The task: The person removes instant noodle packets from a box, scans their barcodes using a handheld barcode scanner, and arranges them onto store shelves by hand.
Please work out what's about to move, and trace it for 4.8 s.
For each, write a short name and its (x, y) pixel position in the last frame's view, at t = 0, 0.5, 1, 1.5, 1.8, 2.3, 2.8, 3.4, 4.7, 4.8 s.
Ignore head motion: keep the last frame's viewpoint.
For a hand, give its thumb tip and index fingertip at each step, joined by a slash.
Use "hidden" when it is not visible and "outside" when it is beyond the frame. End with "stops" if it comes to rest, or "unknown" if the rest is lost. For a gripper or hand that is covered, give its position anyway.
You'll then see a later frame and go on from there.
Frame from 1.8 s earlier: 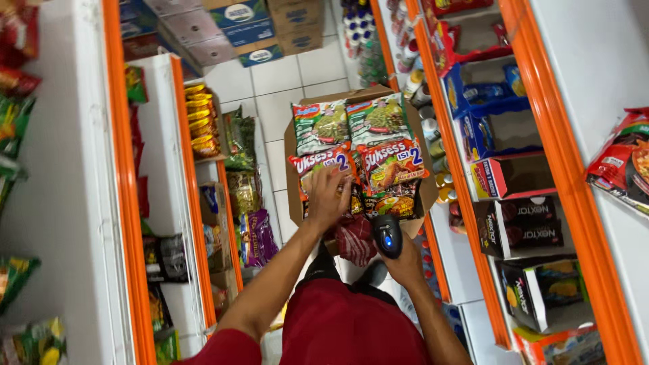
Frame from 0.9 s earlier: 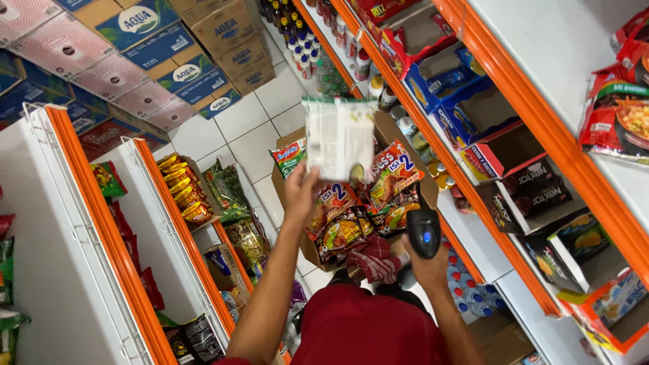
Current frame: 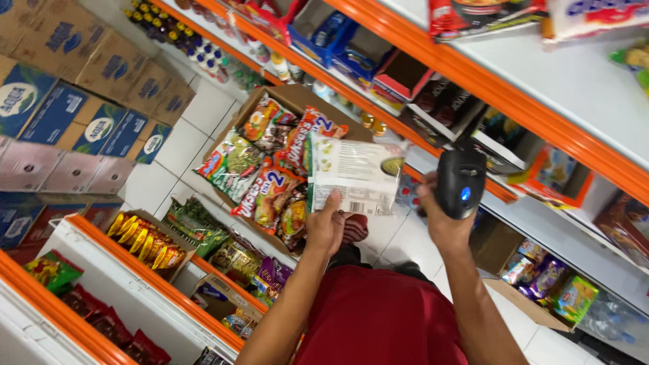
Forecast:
black handheld barcode scanner: (459, 184) (549, 243) (622, 296) outside (623, 295) (537, 288) (599, 291) outside outside outside
green and white Indomie noodle packet: (356, 175) (455, 212) (545, 262) (562, 262) (528, 222) (497, 202) (562, 264) (639, 342) outside outside
left hand: (339, 194)/(339, 183) (424, 229)/(421, 210) (509, 279)/(501, 253) (522, 273)/(522, 260) (500, 247)/(496, 231) (474, 225)/(471, 212) (519, 273)/(550, 258) (617, 307)/(622, 290) outside outside
right hand: (419, 188)/(429, 178) (504, 241)/(515, 240) (572, 293)/(589, 285) (598, 298)/(613, 292) (586, 293)/(587, 285) (518, 304)/(522, 305) (585, 299)/(588, 271) outside outside outside

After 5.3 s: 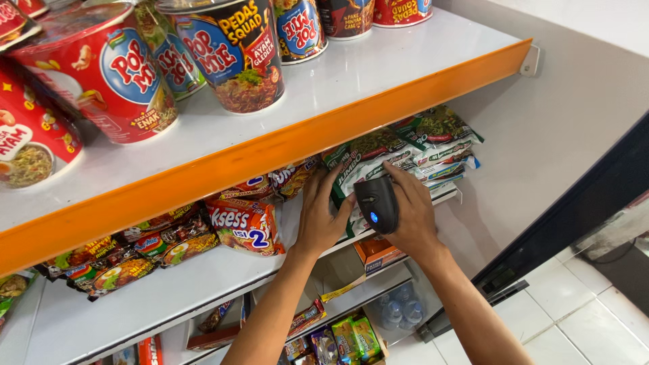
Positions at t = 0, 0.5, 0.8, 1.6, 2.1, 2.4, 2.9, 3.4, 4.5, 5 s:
black handheld barcode scanner: (377, 205) (375, 211) (340, 290) outside outside outside outside outside outside outside
green and white Indomie noodle packet: (371, 155) (358, 146) (358, 146) hidden hidden hidden hidden hidden hidden hidden
left hand: (350, 199)/(342, 165) (332, 216)/(310, 184) (283, 300)/(285, 279) outside outside outside outside outside outside outside
right hand: (369, 210)/(383, 181) (370, 216)/(383, 183) (317, 283)/(322, 268) outside outside outside outside outside outside outside

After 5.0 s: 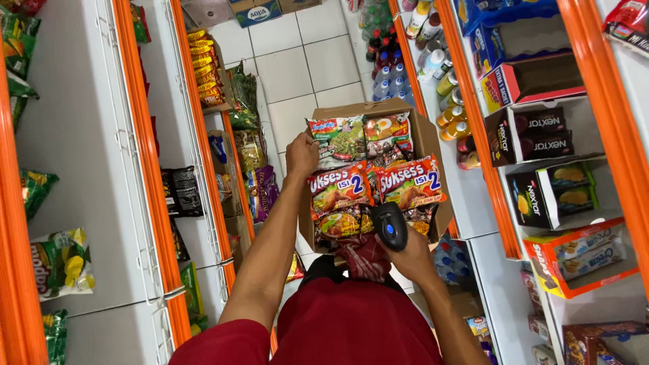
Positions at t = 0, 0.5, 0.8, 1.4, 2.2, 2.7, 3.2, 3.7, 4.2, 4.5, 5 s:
black handheld barcode scanner: (389, 225) (424, 190) (453, 195) (479, 252) outside outside outside outside outside outside outside
green and white Indomie noodle packet: (338, 140) (349, 138) (394, 169) (424, 203) outside outside outside outside (589, 360) (583, 357) outside
left hand: (318, 141)/(311, 144) (315, 136)/(316, 138) (363, 174)/(355, 161) (374, 186)/(407, 194) (482, 330)/(494, 307) outside outside (531, 364)/(529, 335) (521, 335)/(520, 307) (514, 329)/(516, 304) outside
right hand: (377, 238)/(383, 229) (400, 197)/(410, 183) (412, 198)/(435, 182) (445, 246)/(459, 239) outside outside outside outside outside outside outside

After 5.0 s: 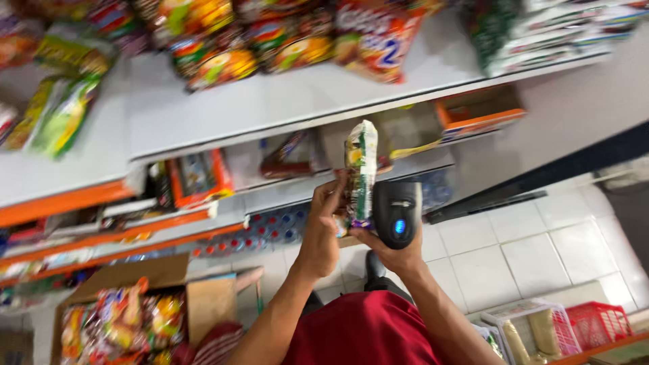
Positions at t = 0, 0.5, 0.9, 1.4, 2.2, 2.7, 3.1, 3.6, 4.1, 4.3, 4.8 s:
black handheld barcode scanner: (396, 213) (642, 159) outside outside outside outside outside (536, 127) (286, 236) (252, 284) (256, 308)
green and white Indomie noodle packet: (361, 174) (570, 134) outside outside outside outside outside hidden hidden hidden hidden
orange Sukses's Isi 2 noodle packet: outside outside outside outside outside outside outside outside outside outside (179, 360)
left hand: (325, 222)/(342, 172) (548, 188)/(571, 136) outside outside (595, 40)/(619, 1) (583, 35)/outside (574, 37)/outside (458, 134)/(458, 123) (244, 281)/(242, 279) (212, 334)/(198, 337) (212, 352)/outside
right hand: (354, 232)/(370, 200) (592, 164)/(605, 140) outside outside outside outside outside (495, 132)/(509, 119) (288, 257)/(285, 240) (258, 297)/(245, 286) (268, 310)/(243, 307)

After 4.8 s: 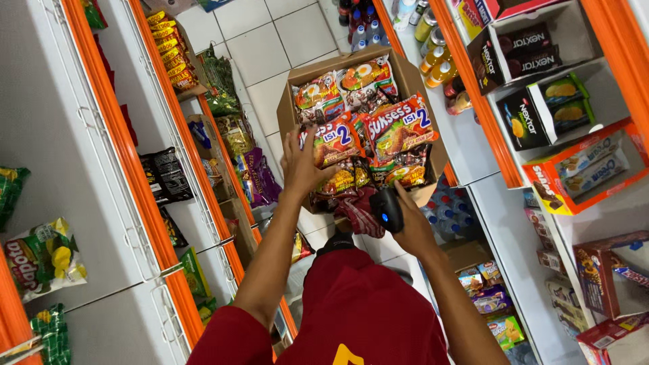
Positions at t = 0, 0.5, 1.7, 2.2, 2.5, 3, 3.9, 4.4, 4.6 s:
black handheld barcode scanner: (386, 209) (393, 203) (480, 187) (475, 185) (478, 187) (485, 191) (479, 185) (473, 189) (474, 189)
orange Sukses's Isi 2 noodle packet: (331, 142) (334, 130) (422, 154) (420, 147) (422, 143) (427, 135) stops
left hand: (338, 171)/(314, 126) (329, 150)/(320, 133) (384, 160)/(388, 138) (391, 151)/(399, 151) (389, 150)/(398, 148) (410, 150)/(415, 144) (410, 160)/(415, 158) (406, 141)/(410, 145) (405, 145)/(413, 148)
right hand: (386, 222)/(386, 195) (384, 217)/(395, 184) (442, 190)/(459, 179) (438, 184)/(456, 175) (439, 188)/(458, 177) (446, 182)/(458, 178) (439, 183)/(459, 170) (431, 192)/(454, 175) (434, 192)/(455, 180)

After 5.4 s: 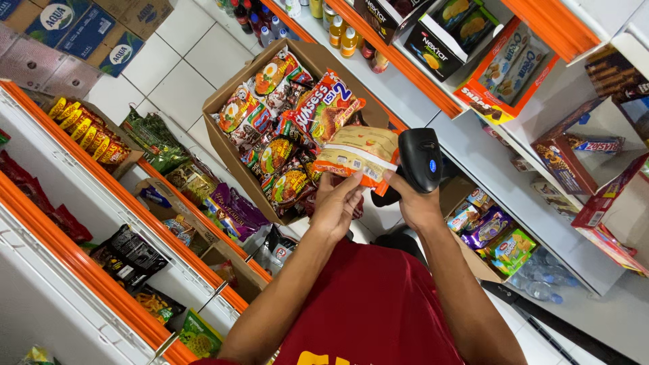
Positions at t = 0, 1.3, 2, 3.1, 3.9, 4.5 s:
black handheld barcode scanner: (419, 159) (401, 183) (410, 192) (443, 162) (459, 174) (425, 201)
orange Sukses's Isi 2 noodle packet: (357, 156) (324, 151) (347, 144) (376, 135) (369, 139) (358, 131)
left hand: (358, 173)/(344, 164) (341, 174)/(335, 171) (360, 173)/(356, 170) (366, 181)/(350, 174) (371, 170)/(375, 170) (367, 164)/(369, 167)
right hand: (386, 176)/(400, 154) (396, 197)/(386, 196) (406, 205)/(390, 209) (397, 170)/(416, 161) (426, 180)/(431, 176) (404, 212)/(396, 214)

